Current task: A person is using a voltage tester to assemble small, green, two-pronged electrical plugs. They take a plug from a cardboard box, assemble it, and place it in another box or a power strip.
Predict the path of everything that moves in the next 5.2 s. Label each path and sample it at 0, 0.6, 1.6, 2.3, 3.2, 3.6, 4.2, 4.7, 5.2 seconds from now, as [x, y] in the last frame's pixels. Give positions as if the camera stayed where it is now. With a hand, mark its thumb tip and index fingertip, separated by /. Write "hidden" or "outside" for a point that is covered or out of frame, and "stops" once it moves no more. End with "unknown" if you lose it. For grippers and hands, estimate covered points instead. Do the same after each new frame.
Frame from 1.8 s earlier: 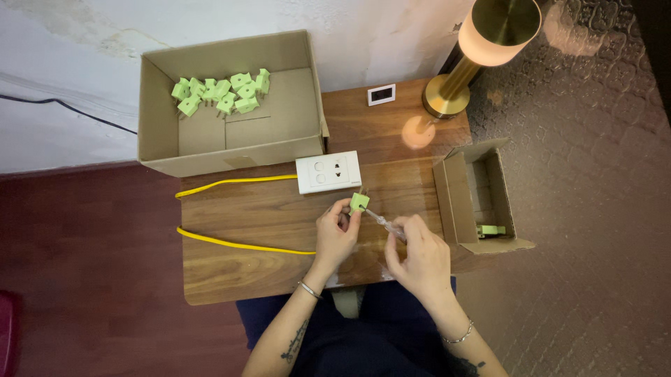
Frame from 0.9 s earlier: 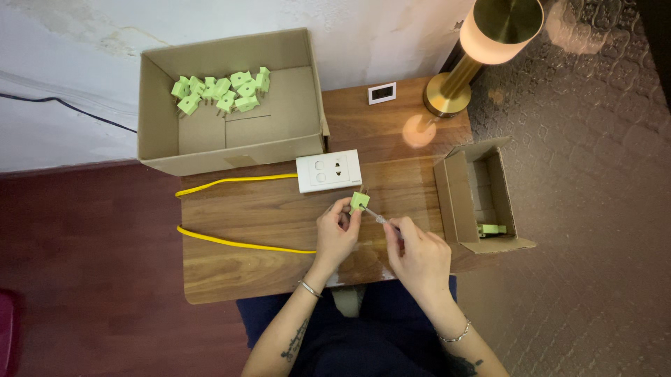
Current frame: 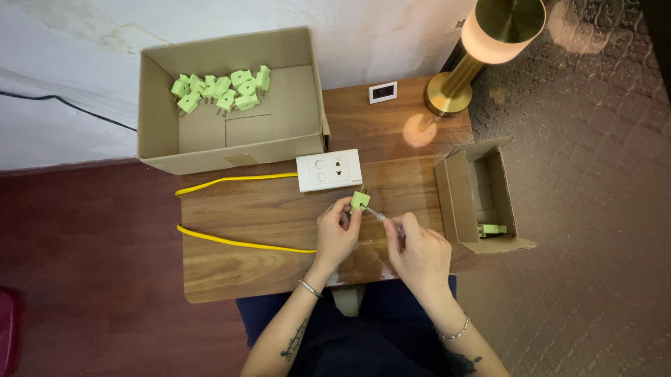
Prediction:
green two-pronged plug: [361, 200] [360, 200] [360, 200] [358, 199] [357, 200] [360, 201] [361, 201] [361, 197] [349, 170]
clear voltage tester screwdriver: [383, 220] [383, 220] [382, 221] [381, 219] [382, 218] [385, 218] [403, 185] stops
yellow power cable: [236, 244] [236, 244] [237, 243] [237, 245] [237, 244] [238, 244] [238, 244] [237, 245] [246, 215]
right hand: [388, 226]/[396, 229] [388, 233]/[390, 231] [387, 232]/[389, 228] [380, 222]/[388, 226] [377, 220]/[393, 230] [390, 222]/[397, 225] [406, 199]/[411, 200] [370, 208]/[362, 202] [347, 175]/[343, 166]

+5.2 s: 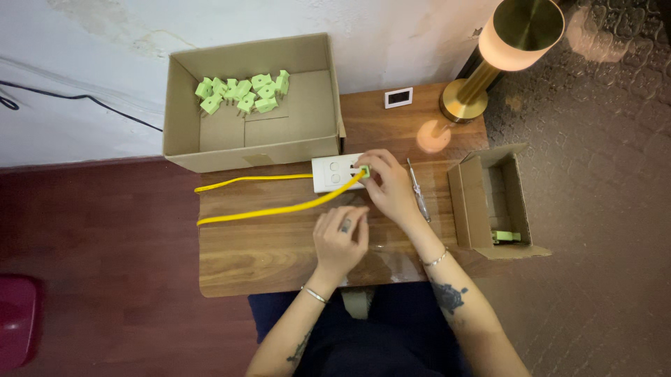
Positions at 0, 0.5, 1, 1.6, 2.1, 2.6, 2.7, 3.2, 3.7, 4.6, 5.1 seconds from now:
yellow power cable: [262, 213] [261, 195] stops
left hand: [362, 215]/[368, 211] [342, 181]/[331, 167] [343, 181]/[331, 165] [342, 182]/[334, 167] [341, 181]/[333, 167] [342, 181]/[332, 169] [336, 178]/[329, 167] [334, 174]/[321, 164] [334, 174]/[324, 165] [349, 184]/[331, 162] [349, 183]/[331, 162]
right hand: [361, 177]/[358, 167] [345, 176]/[348, 162] stops

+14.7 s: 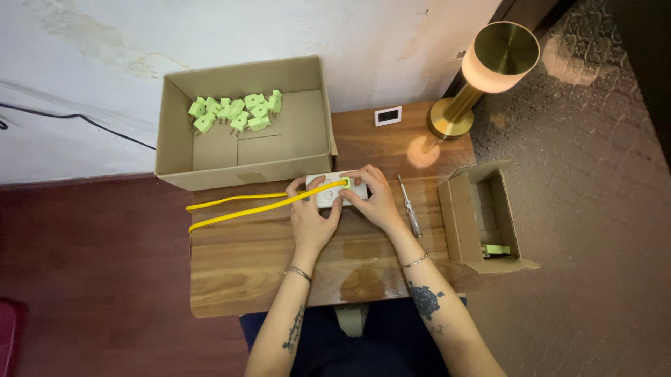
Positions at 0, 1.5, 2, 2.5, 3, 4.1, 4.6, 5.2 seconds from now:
left hand: [342, 199]/[324, 179] [341, 198]/[328, 180] [342, 197]/[328, 180] [342, 198]/[328, 180] [342, 197]/[329, 180] [341, 198]/[330, 181] [342, 197]/[333, 180] [329, 192]/[315, 175]

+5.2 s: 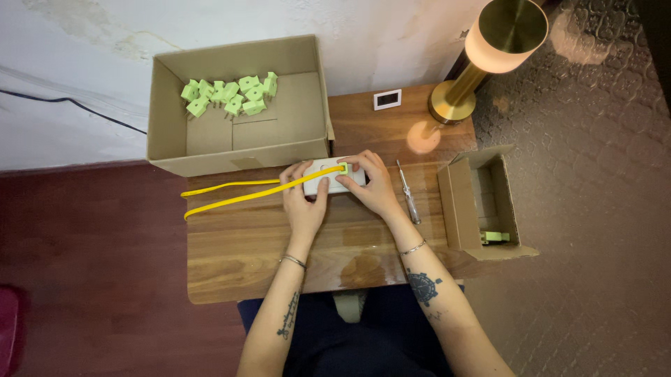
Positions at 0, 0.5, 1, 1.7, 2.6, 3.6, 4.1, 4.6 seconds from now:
left hand: [326, 178]/[312, 161] [325, 176]/[307, 161] [326, 176]/[308, 161] [332, 180]/[315, 164] [343, 189]/[326, 161] stops

